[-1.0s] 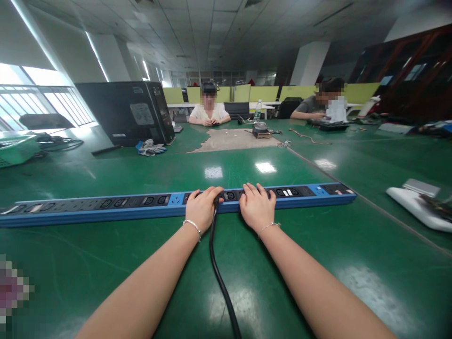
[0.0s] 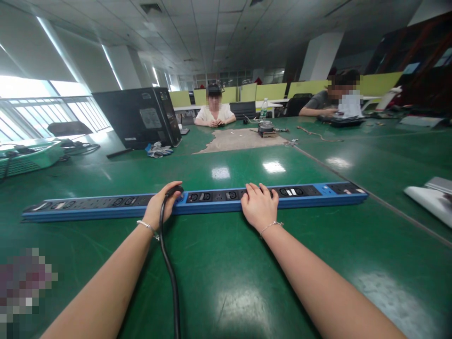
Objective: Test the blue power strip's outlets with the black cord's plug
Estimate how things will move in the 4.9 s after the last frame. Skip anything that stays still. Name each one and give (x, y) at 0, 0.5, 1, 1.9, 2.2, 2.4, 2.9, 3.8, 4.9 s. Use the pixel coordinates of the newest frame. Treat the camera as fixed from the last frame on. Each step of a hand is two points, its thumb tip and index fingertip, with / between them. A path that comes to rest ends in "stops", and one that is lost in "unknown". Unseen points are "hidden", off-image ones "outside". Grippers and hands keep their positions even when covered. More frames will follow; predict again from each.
black power cord with plug: (172, 191) (175, 198) (175, 200) (150, 188) (119, 190) (124, 195) (132, 202) (134, 203) (170, 195)
left hand: (178, 192)/(180, 184) (182, 199)/(185, 190) (182, 200)/(184, 190) (157, 186)/(154, 178) (130, 189)/(127, 181) (133, 195)/(133, 187) (143, 201)/(145, 191) (143, 203)/(144, 193) (175, 196)/(177, 187)

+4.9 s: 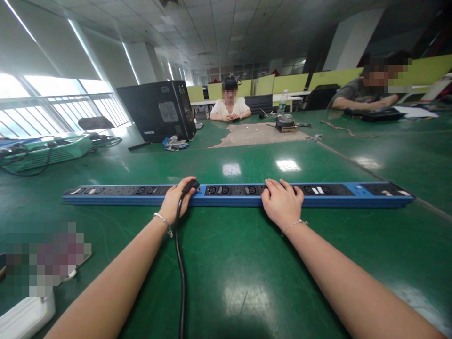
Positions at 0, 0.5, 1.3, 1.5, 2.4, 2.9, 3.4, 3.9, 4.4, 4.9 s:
black power cord with plug: (189, 186) (194, 191) (195, 192) (194, 191) (231, 183) (234, 186) (237, 188) (237, 192) (238, 196) (239, 191)
left hand: (194, 188)/(195, 179) (199, 192)/(201, 183) (201, 193)/(202, 185) (200, 193)/(202, 184) (237, 186)/(238, 178) (239, 188)/(239, 180) (240, 189)/(243, 182) (240, 202)/(240, 180) (234, 193)/(234, 185) (233, 193)/(234, 183)
right hand: (268, 189)/(264, 182) (268, 189)/(265, 182) (268, 190)/(265, 182) (268, 190)/(265, 182) (267, 190)/(264, 182) (268, 190)/(264, 182) (267, 189)/(264, 182) (245, 202)/(238, 182) (236, 192)/(231, 182) (236, 192)/(236, 180)

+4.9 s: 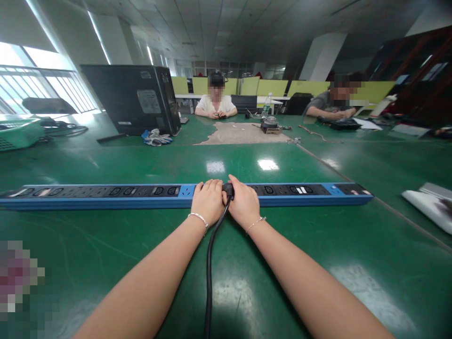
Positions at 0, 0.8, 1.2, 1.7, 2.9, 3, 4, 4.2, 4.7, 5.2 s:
black power cord with plug: (229, 191) (294, 181) (292, 184) (289, 191) stops
left hand: (223, 193)/(224, 182) (235, 206)/(224, 182) (235, 205)/(224, 182) (234, 205)/(223, 182) (236, 201)/(238, 187) (236, 202)/(238, 187) (236, 201)/(236, 193) (236, 201)/(237, 192) stops
right hand: (226, 192)/(226, 179) (290, 177)/(284, 175) (288, 182)/(281, 178) (282, 188)/(277, 181) (280, 187)/(281, 179) (280, 186)/(280, 179) stops

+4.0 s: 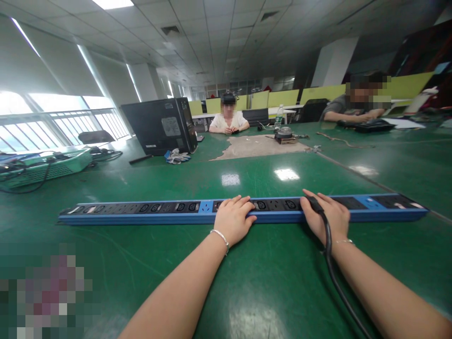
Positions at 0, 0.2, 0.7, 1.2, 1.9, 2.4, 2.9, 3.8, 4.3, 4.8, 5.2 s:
black power cord with plug: (314, 204) (314, 204) (314, 204) (315, 204) (384, 199) (368, 199) (366, 202) stops
right hand: (303, 199)/(303, 193) (304, 199)/(303, 193) (304, 199)/(302, 193) (304, 198)/(302, 196) (380, 192)/(370, 193) (356, 192)/(351, 193) (350, 198)/(345, 194) (353, 198)/(349, 195) stops

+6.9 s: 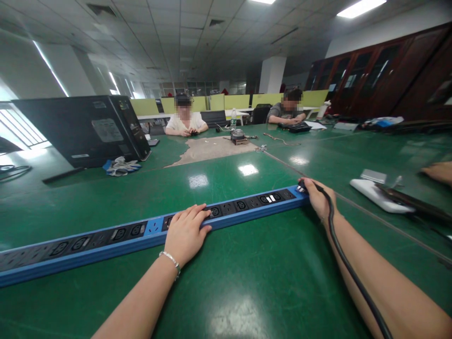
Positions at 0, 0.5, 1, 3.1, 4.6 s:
black power cord with plug: (311, 186) (307, 190) hidden (286, 188) (259, 202)
left hand: (208, 225)/(210, 214) (208, 225)/(211, 213) (210, 224)/(209, 208) (211, 224)/(202, 210) (210, 225)/(202, 210)
right hand: (306, 180)/(300, 181) (297, 187)/(294, 184) unknown

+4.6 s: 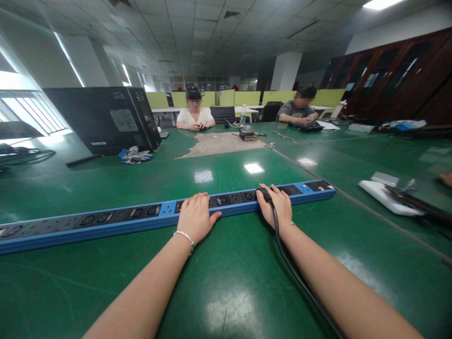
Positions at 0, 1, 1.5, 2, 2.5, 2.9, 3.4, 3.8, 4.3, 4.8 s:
black power cord with plug: (266, 195) (255, 191) (213, 197) (213, 199) (212, 204) (211, 204) (211, 204) (205, 196) (149, 197) (158, 204)
left hand: (218, 212)/(211, 199) (218, 213)/(209, 198) (208, 207)/(208, 201) (206, 205)/(210, 186) (205, 211)/(214, 193) (210, 205)/(213, 195) (213, 204)/(213, 195) (212, 196)/(210, 188) (155, 197)/(156, 189) (165, 204)/(165, 195)
right hand: (258, 193)/(259, 186) (248, 189)/(247, 181) (206, 194)/(207, 194) (207, 196)/(208, 195) (208, 212)/(211, 192) (217, 218)/(212, 197) stops

